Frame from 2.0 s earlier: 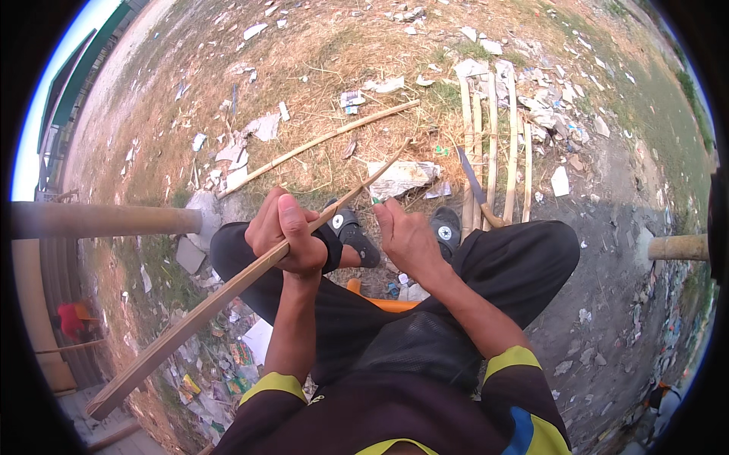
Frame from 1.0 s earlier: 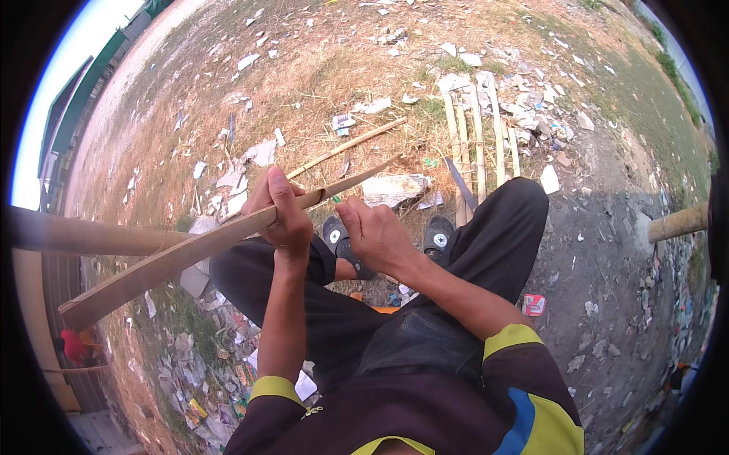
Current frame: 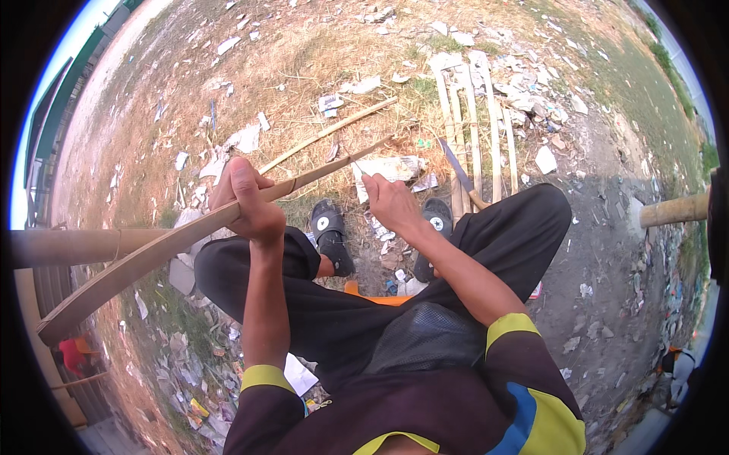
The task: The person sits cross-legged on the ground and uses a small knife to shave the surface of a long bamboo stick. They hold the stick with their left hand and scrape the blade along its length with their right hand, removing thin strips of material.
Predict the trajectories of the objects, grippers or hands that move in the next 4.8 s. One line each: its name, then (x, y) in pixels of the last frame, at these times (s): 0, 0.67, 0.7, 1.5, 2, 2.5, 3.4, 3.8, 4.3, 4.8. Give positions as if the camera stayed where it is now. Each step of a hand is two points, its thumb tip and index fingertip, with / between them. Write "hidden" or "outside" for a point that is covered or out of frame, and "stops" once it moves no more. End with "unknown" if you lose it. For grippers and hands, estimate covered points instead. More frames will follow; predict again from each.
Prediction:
long bamboo stick: (231, 212) (243, 197) (246, 198) (229, 187) (230, 201) (216, 228) (218, 230) (218, 227) (220, 224) (212, 218)
small green-handled knife: (363, 173) (366, 179) (360, 179) (390, 163) (321, 201) (326, 203) (325, 207) (320, 199) (340, 193) (361, 179)
left hand: (231, 166)/(261, 186) (208, 156)/(242, 183) (208, 156)/(241, 185) (188, 152)/(215, 181) (192, 171)/(227, 189) (207, 179)/(244, 197) (213, 179)/(249, 200) (212, 175)/(249, 197) (224, 171)/(254, 197) (212, 168)/(244, 193)
right hand: (359, 182)/(367, 193) (362, 185)/(369, 196) (361, 186)/(367, 197) (390, 167)/(391, 180) (323, 205)/(335, 222) (328, 210)/(342, 222) (336, 211)/(345, 223) (326, 206)/(338, 221) (341, 203)/(352, 219) (358, 185)/(366, 198)

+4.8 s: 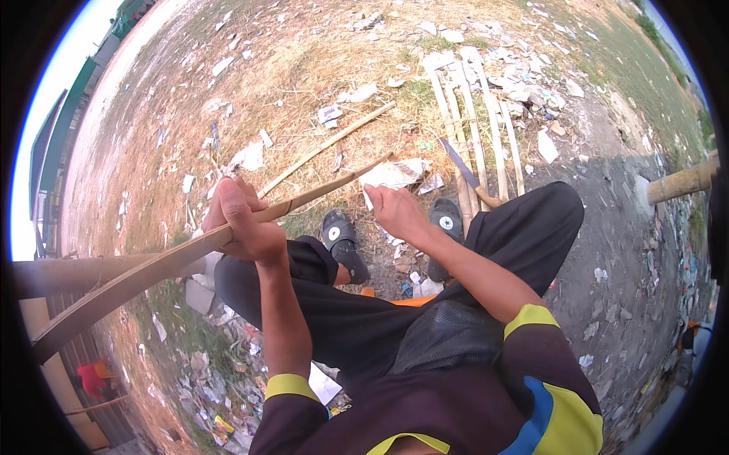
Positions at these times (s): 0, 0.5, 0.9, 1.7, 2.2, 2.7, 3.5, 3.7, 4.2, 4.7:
long bamboo stick: (223, 235) (218, 229) (209, 232) (230, 240) (230, 241) (222, 239) (224, 238) (223, 241) (215, 234) (229, 237)
small green-handled knife: (366, 185) (377, 178) (415, 187) (310, 210) (323, 213) (347, 199) (368, 180) (358, 182) (408, 179) (311, 203)
left hand: (219, 188)/(253, 209) (208, 186)/(243, 203) (202, 184)/(238, 203) (212, 191)/(253, 203) (214, 192)/(253, 202) (208, 189)/(248, 202) (211, 191)/(247, 209) (208, 191)/(246, 206) (201, 189)/(237, 207) (213, 192)/(254, 204)
right hand: (364, 192)/(373, 204) (376, 181)/(386, 197) (416, 183)/(427, 194) (321, 216)/(335, 231) (333, 217)/(344, 227) (349, 205)/(358, 215) (368, 187)/(374, 200) (368, 184)/(374, 198) (403, 178)/(412, 188) (318, 211)/(332, 225)

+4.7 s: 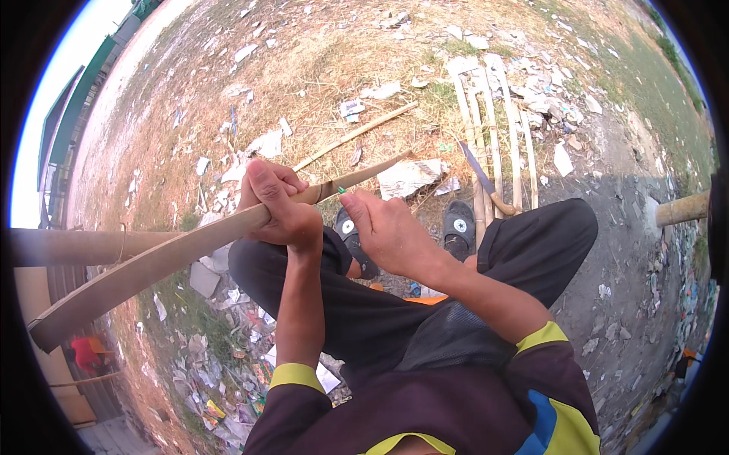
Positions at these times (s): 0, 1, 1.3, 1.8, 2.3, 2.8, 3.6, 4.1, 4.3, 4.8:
long bamboo stick: (259, 215) (273, 218) (271, 217) (278, 222) (284, 224) (270, 219) (246, 209) (241, 203) stops
small green-handled knife: (342, 190) (388, 196) (388, 197) (361, 206) (369, 203) (362, 206) (372, 174) (398, 166) (435, 181) (341, 178)
left hand: (248, 167)/(287, 183) (268, 170)/(302, 197) (265, 168)/(300, 194) (268, 166)/(305, 189) (283, 170)/(314, 196) (262, 166)/(299, 189) (236, 160)/(270, 185) (230, 159)/(262, 184) (230, 159)/(263, 184) (229, 159)/(266, 174)
right hand: (350, 199)/(360, 215) (382, 202)/(388, 212) (383, 205)/(391, 219) (366, 216)/(375, 229) (372, 213)/(381, 227) (379, 205)/(380, 210) (381, 178)/(386, 196) (398, 169)/(403, 183) (429, 181)/(436, 190) (352, 180)/(359, 200)

